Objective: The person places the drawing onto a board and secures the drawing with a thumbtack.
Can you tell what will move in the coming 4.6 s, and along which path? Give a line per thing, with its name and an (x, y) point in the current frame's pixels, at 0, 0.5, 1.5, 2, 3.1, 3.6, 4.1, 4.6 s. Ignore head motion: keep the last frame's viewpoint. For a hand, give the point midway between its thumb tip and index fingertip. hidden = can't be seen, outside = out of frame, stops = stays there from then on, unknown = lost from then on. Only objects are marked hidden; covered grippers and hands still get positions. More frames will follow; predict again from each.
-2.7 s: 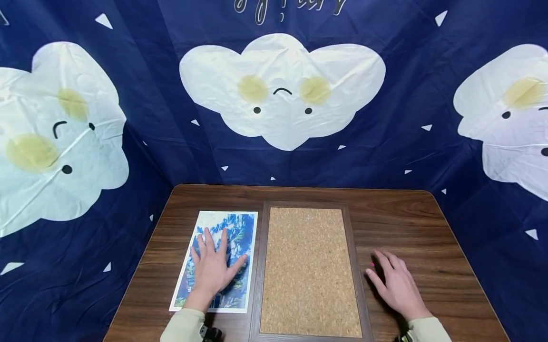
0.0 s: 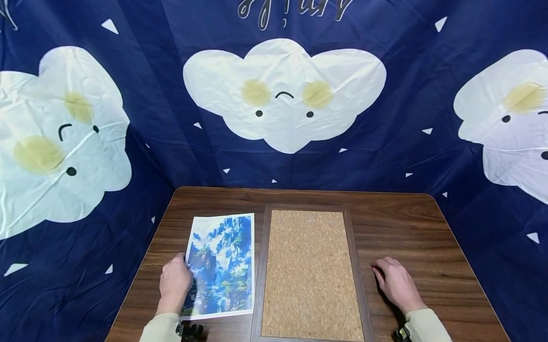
blue landscape drawing: (218, 263) (215, 263) (217, 256) (230, 258) (255, 263) (266, 264) (274, 265) (281, 266)
left hand: (175, 265) (170, 263) (172, 257) (187, 257) (212, 259) (224, 260) (232, 261) (239, 261)

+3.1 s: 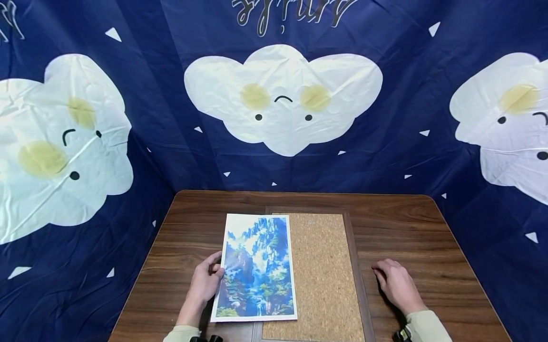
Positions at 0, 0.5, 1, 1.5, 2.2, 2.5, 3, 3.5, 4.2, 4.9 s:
blue landscape drawing: (256, 265) (267, 266) (275, 267) (282, 268) (291, 269) (294, 269) (301, 269) (308, 270) stops
left hand: (213, 261) (225, 262) (233, 264) (240, 264) (250, 262) (253, 261) (260, 260) (267, 260) stops

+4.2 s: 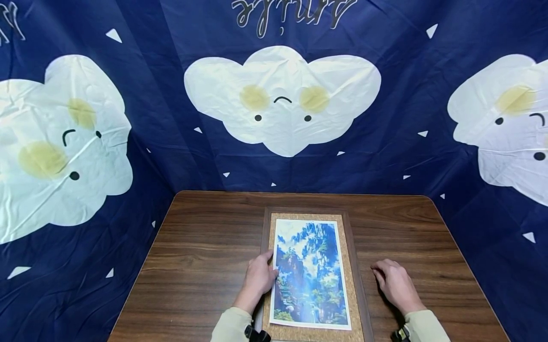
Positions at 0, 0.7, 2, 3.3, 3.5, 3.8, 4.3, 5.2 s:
pink thumbtack: hidden hidden (343, 244) (322, 229) (320, 228) (319, 228) (317, 225) (315, 223)
right hand: (367, 271) (367, 271) (338, 244) (314, 230) (312, 230) (310, 229) (309, 228) (307, 225)

